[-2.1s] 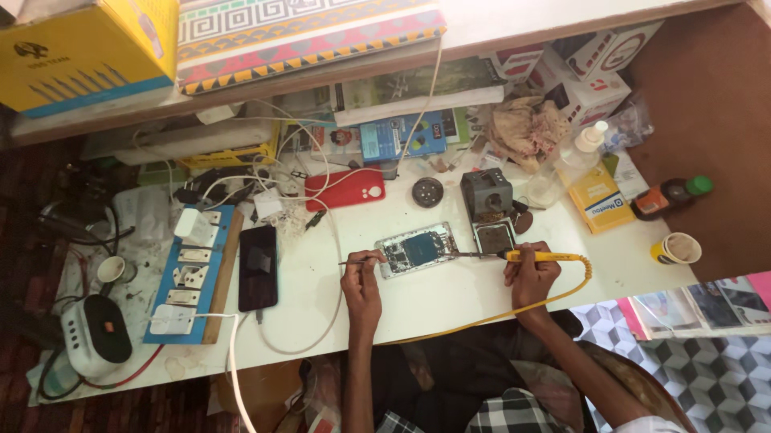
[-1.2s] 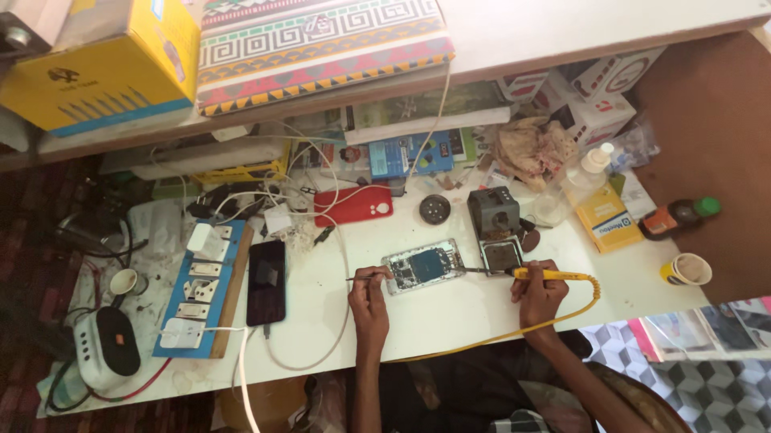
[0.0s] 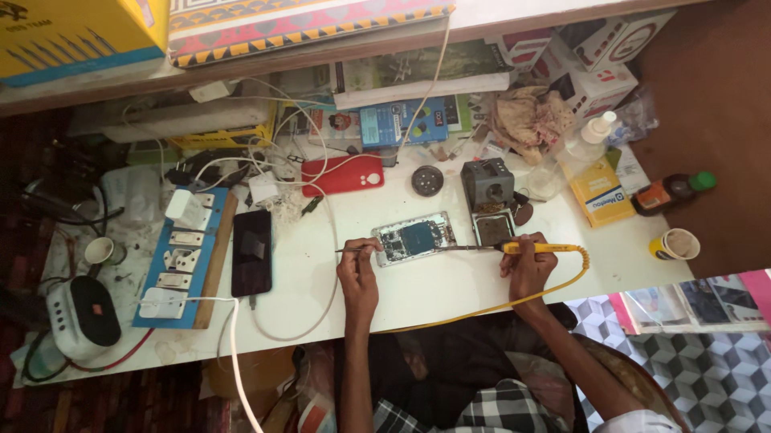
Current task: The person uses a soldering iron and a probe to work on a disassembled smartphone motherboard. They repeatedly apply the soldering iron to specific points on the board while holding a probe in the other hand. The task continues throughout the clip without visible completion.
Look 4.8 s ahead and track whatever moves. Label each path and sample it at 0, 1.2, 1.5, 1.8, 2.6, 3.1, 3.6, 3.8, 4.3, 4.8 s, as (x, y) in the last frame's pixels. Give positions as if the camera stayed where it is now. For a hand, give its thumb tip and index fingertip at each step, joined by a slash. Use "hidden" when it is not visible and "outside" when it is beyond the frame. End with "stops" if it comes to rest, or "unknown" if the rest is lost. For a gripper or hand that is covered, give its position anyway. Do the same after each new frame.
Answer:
left hand: (367, 246)/(375, 247) (367, 245)/(376, 247) (367, 244)/(376, 245) (369, 245)/(377, 244) (370, 245)/(377, 241) (366, 245)/(377, 244) (369, 246)/(381, 245) (371, 246)/(382, 245) (363, 241)/(376, 234) (369, 242)/(357, 219)

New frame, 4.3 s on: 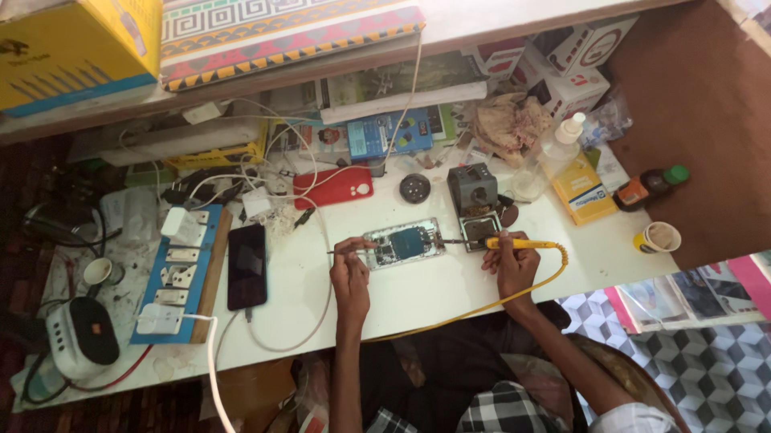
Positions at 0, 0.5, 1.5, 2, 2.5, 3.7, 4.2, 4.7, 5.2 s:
left hand: (351, 250)/(363, 243) (356, 250)/(344, 229) (360, 249)/(370, 249) (358, 254)/(368, 250) (358, 254)/(369, 253) (360, 251)/(324, 236) (352, 254)/(343, 241) stops

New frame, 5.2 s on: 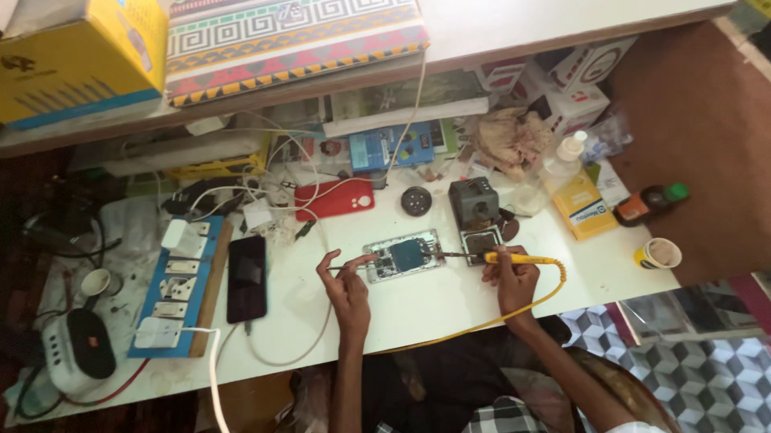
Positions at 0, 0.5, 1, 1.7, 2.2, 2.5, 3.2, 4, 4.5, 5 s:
right hand: (502, 248)/(493, 253) (502, 247)/(494, 255) (502, 246)/(491, 253) (504, 246)/(493, 252) (507, 245)/(496, 251) (518, 245)/(503, 252) (507, 244)/(496, 251) stops

